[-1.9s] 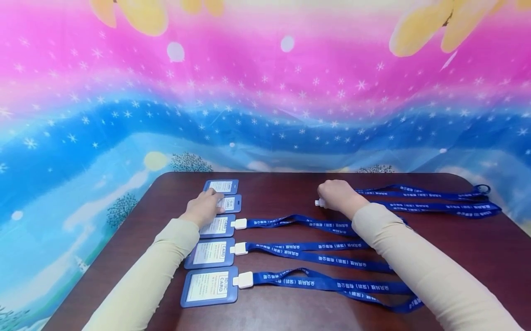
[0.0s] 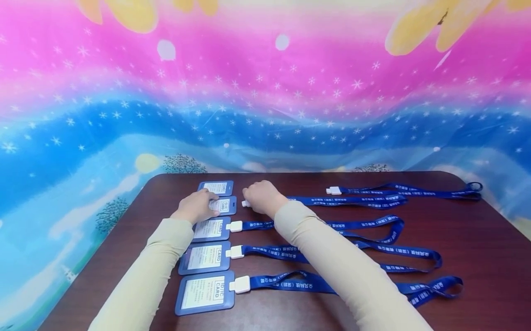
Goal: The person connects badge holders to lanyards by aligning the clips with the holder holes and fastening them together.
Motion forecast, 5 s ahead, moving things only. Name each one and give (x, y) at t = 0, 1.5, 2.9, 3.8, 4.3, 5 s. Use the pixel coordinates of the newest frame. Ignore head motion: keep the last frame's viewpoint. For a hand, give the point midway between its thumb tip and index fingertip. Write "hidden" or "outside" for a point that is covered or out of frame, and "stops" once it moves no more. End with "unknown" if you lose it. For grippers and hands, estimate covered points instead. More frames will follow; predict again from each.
left hand: (220, 206) (221, 206) (221, 206) (216, 204) (210, 202) (207, 203)
right hand: (251, 201) (241, 200) (242, 202) (303, 190) (330, 187) (338, 192)

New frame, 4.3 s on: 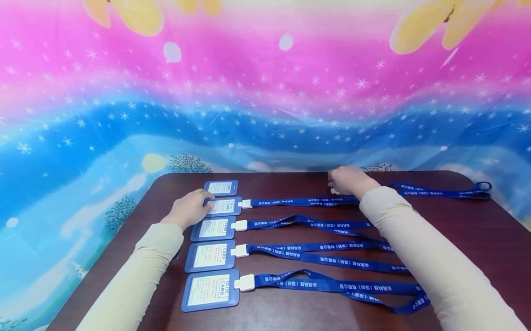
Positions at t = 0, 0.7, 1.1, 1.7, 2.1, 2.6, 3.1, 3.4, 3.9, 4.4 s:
blue lanyard with white clip: (412, 190) (413, 190) (412, 191) (412, 191) (411, 191) (411, 190) (411, 190) (409, 191) (393, 191) (381, 192)
left hand: (215, 202) (212, 203) (214, 196) (225, 185) (227, 185) (232, 187) stops
right hand: (334, 186) (343, 192) (343, 192) (344, 192) (346, 192) (345, 192) (345, 191) (341, 191) (324, 190) (313, 189)

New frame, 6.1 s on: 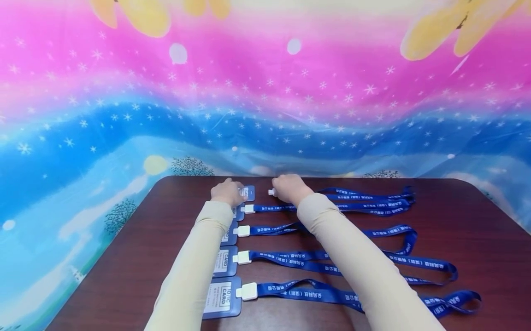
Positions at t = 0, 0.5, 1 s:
blue lanyard with white clip: (344, 195) (329, 192) (323, 191)
right hand: (278, 192) (264, 192) (260, 190)

